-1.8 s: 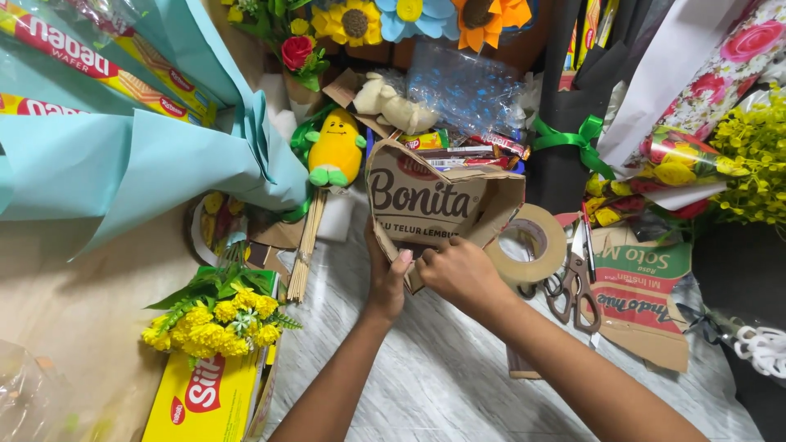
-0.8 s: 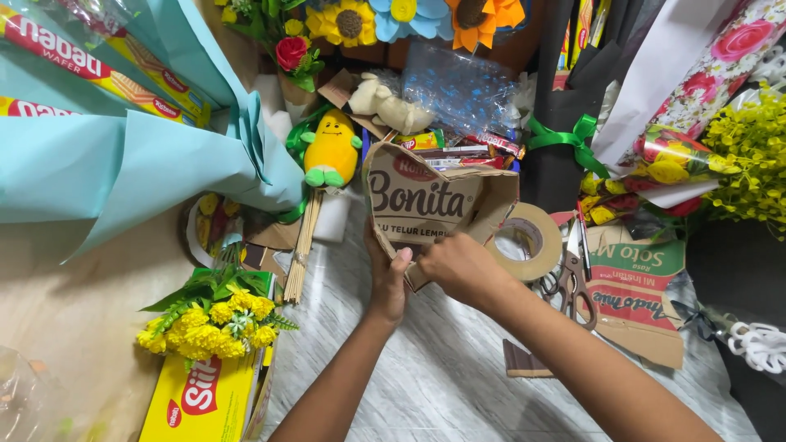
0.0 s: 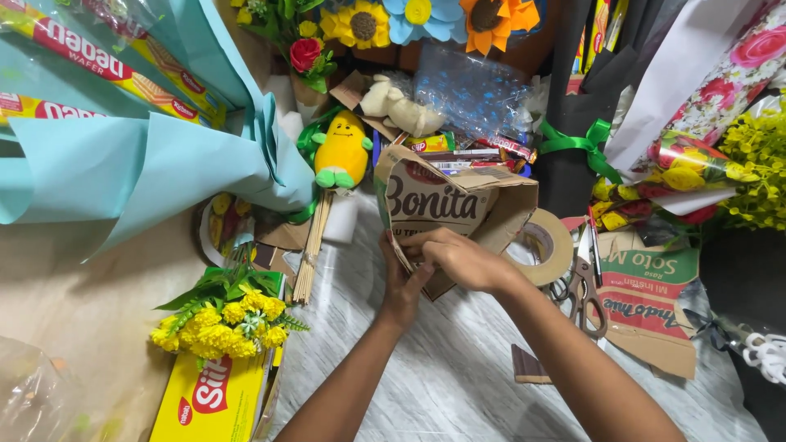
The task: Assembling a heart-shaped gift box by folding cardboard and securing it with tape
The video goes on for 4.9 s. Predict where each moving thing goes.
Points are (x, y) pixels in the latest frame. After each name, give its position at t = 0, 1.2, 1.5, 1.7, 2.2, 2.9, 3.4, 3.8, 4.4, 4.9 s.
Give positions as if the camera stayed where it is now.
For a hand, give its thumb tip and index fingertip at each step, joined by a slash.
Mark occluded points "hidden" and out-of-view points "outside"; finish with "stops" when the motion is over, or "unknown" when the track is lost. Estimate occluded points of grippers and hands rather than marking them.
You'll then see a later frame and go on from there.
left hand: (431, 259)/(398, 220) (428, 256)/(396, 219) (425, 249)/(389, 216) (429, 253)/(392, 218) (421, 264)/(393, 220) (421, 260)/(382, 215) (438, 262)/(401, 218) (434, 259)/(403, 218) (402, 268)/(391, 241) (427, 245)/(387, 199)
right hand: (421, 255)/(391, 242) (455, 276)/(439, 269) (446, 292)/(437, 270) (452, 276)/(417, 228) (437, 300)/(401, 247) (455, 272)/(438, 266) (469, 218)/(470, 201) (485, 207)/(472, 186) (481, 259)/(504, 206) (492, 266)/(527, 218)

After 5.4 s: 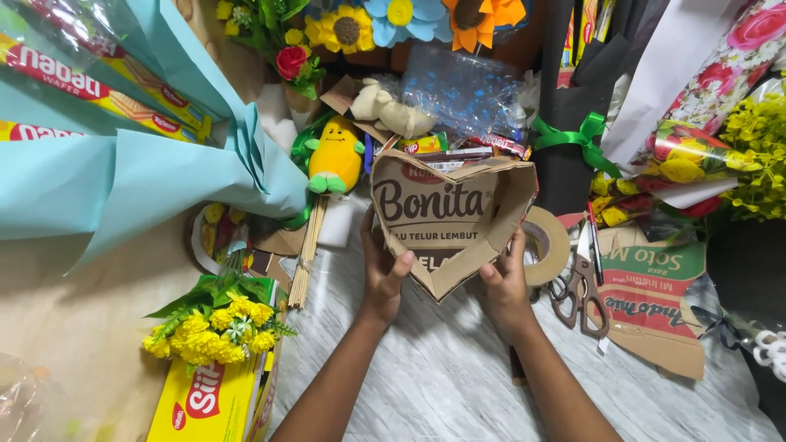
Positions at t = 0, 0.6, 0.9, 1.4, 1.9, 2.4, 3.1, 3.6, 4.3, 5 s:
heart-shaped cardboard box: (451, 221) (426, 222) (410, 227) (451, 208) (436, 214) (442, 220) (434, 216) (406, 212) (397, 207) (439, 248)
roll of clear packing tape: (540, 246) (540, 246) (540, 246) (540, 246) (540, 246) (540, 246) (540, 246) (522, 244) (561, 209) (590, 214)
left hand: (411, 254)/(372, 202) (360, 261)/(348, 232) (359, 227)/(357, 216) (365, 243)/(372, 229) (397, 253)/(364, 205) (394, 267)/(368, 205) (407, 267)/(354, 205) (382, 252)/(345, 205) (370, 240)/(328, 197) (422, 270)/(367, 243)
right hand: (486, 270)/(512, 219) (428, 283)/(498, 232) (435, 264)/(462, 242) (444, 281)/(500, 230) (442, 278)/(482, 231) (431, 284)/(448, 251) (456, 276)/(502, 212) (477, 276)/(496, 235) (526, 245)/(572, 219) (538, 247)/(580, 273)

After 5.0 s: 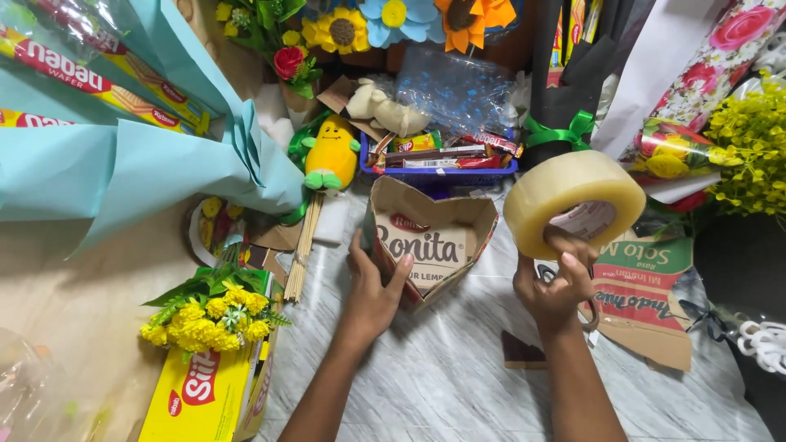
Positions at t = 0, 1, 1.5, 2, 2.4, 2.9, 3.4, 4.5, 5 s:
heart-shaped cardboard box: (430, 239) (443, 255) (443, 255) (429, 245) (416, 248) (389, 243) (396, 244) (409, 246) (421, 237)
roll of clear packing tape: (574, 205) (524, 213) (517, 209) (544, 198) (555, 195) (508, 210) (498, 218) (510, 202) hidden
left hand: (413, 260)/(360, 236) (474, 216)/(493, 208) (476, 210)/(487, 191) (394, 219)/(354, 183) (366, 250)/(346, 198) (345, 264)/(298, 204) (350, 261)/(300, 210) (354, 245)/(336, 201) (371, 256)/(337, 205)
right hand: (527, 239)/(564, 263) (487, 254)/(519, 272) (489, 252)/(515, 268) (512, 237)/(542, 246) (522, 231)/(552, 228) (498, 250)/(508, 229) (483, 253)/(483, 228) (477, 233)/(464, 170) (490, 195)/(476, 166)

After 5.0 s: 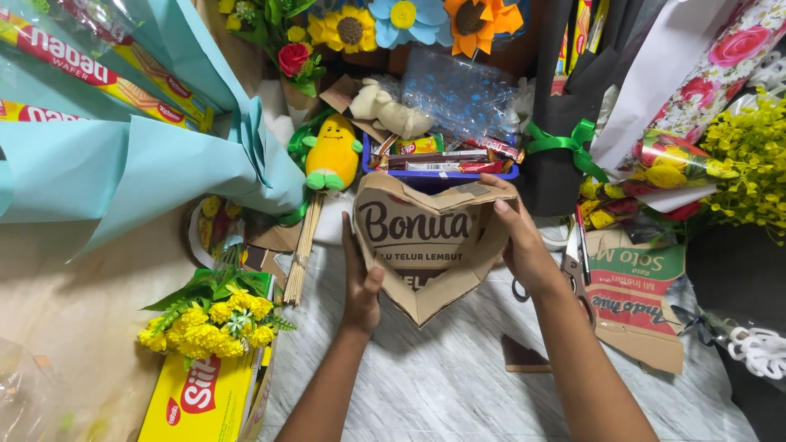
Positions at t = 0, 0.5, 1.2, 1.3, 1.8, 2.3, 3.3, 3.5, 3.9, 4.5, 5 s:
heart-shaped cardboard box: (430, 243) (435, 234) (374, 229) (384, 231) (433, 238) (438, 224) (419, 213) (419, 212) (423, 213) (409, 207) (418, 205)
left hand: (382, 262)/(343, 208) (406, 269)/(368, 212) (335, 267)/(338, 246) (348, 263)/(339, 238) (406, 279)/(353, 217) (436, 285)/(371, 216) (384, 259)/(347, 212) (385, 261)/(348, 216) (382, 262)/(348, 212) (377, 256)/(365, 214) (392, 270)/(386, 248)
right hand: (501, 203)/(484, 173) (522, 193)/(498, 173) (477, 255)/(481, 241) (475, 253)/(479, 242) (452, 280)/(482, 233) (451, 284)/(449, 281) (436, 281)/(419, 269) (426, 272)/(417, 266) (419, 274)/(410, 271) (412, 262)/(405, 262) (410, 266)/(410, 268)

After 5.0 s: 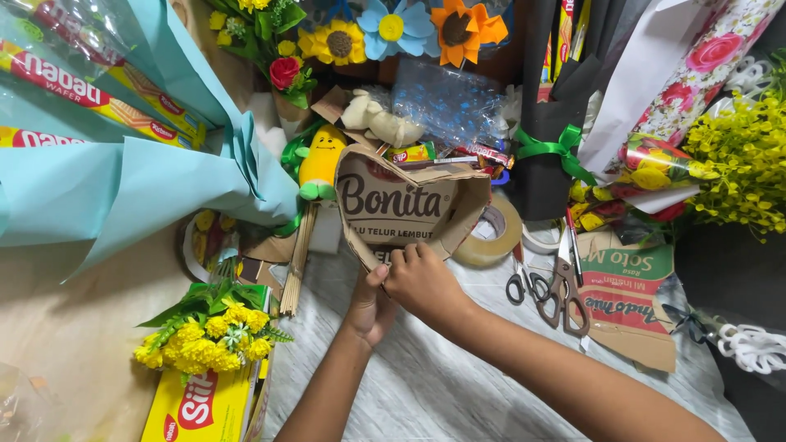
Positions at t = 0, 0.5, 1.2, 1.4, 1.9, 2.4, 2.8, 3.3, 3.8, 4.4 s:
heart-shaped cardboard box: (410, 211) (406, 208) (396, 216) (414, 216) (408, 218) (408, 215) (392, 218) (402, 220) (423, 227) (409, 221)
left hand: (387, 276)/(381, 254) (384, 274)/(378, 250) (384, 269)/(384, 243) (394, 268)/(394, 235) (396, 274)/(391, 244) (382, 270)/(391, 247) (385, 263)/(368, 225) (384, 268)/(405, 251) (381, 262)/(405, 247) (364, 253)/(397, 243)
right hand: (403, 271)/(404, 273) (403, 274)/(400, 275) (419, 266)/(414, 272) (417, 270)/(413, 273) (421, 270)/(414, 270) (417, 268)/(408, 267) (441, 290)/(404, 266) (401, 292)/(385, 274) (386, 301)/(379, 264) (396, 292)/(384, 277)

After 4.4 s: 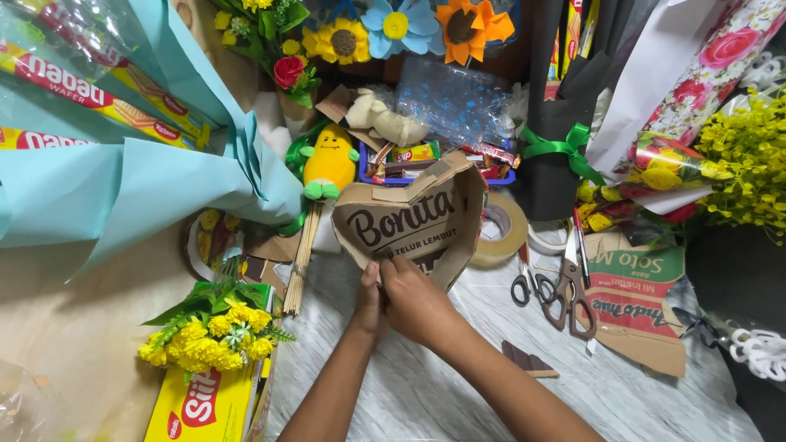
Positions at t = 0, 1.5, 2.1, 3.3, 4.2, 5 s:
heart-shaped cardboard box: (413, 221) (430, 241) (427, 245) (433, 248) (428, 249) (400, 273)
left hand: (367, 254)/(400, 243) (371, 259)/(394, 244) (368, 254)/(368, 231) (362, 274)/(347, 220) (369, 256)/(374, 255) (374, 247)/(384, 233)
right hand: (399, 293)/(388, 278) (377, 311)/(368, 263) (380, 310)/(367, 255) (463, 280)/(493, 234) (441, 301)/(441, 261) (460, 282)/(470, 233)

